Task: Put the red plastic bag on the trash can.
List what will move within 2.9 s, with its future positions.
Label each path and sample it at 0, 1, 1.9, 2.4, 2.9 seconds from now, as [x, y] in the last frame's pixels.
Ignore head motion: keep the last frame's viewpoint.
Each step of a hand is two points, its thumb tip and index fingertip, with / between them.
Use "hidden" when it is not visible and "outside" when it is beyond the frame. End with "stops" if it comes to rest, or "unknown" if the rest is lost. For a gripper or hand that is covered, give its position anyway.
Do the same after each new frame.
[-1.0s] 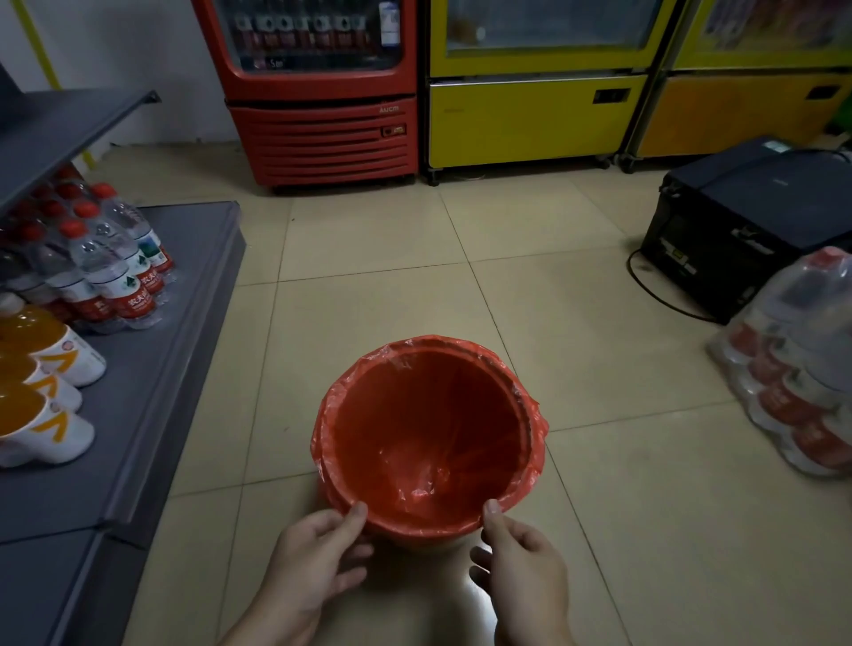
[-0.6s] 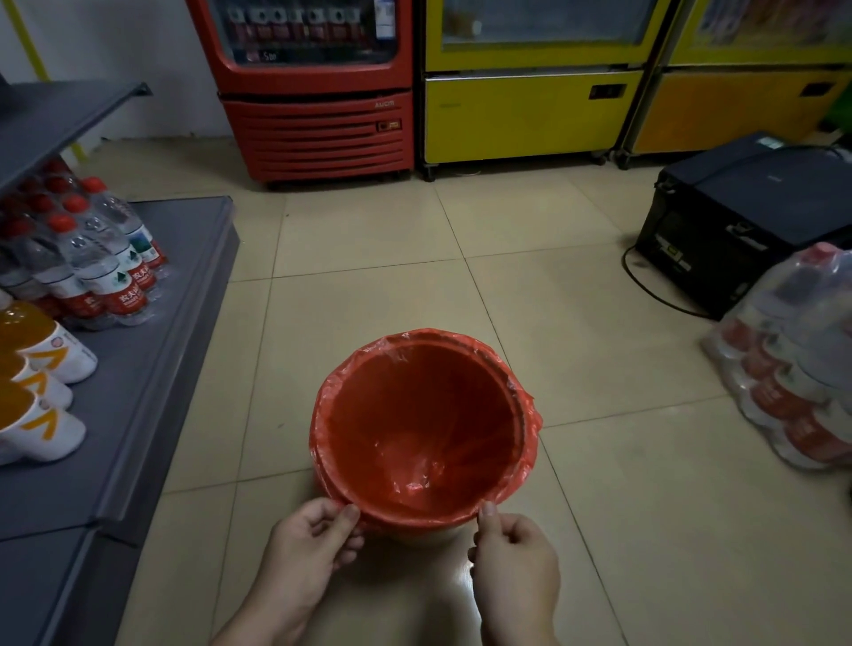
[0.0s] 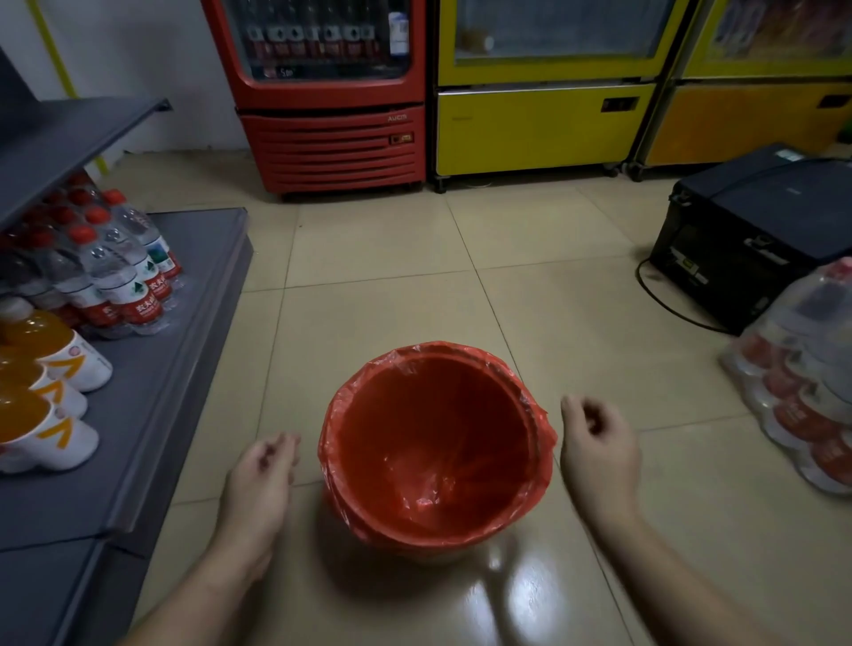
trash can lined with a red plastic bag: [437, 448] [439, 461] [439, 471] stops
left hand: [291, 437]/[300, 436] [351, 396]/[359, 404] [356, 409]/[353, 411] [334, 424]/[345, 434] [321, 420]/[345, 441]
right hand: [567, 400]/[557, 417] [485, 365]/[483, 380] [482, 383]/[479, 393] [516, 400]/[518, 416] [535, 395]/[523, 410]

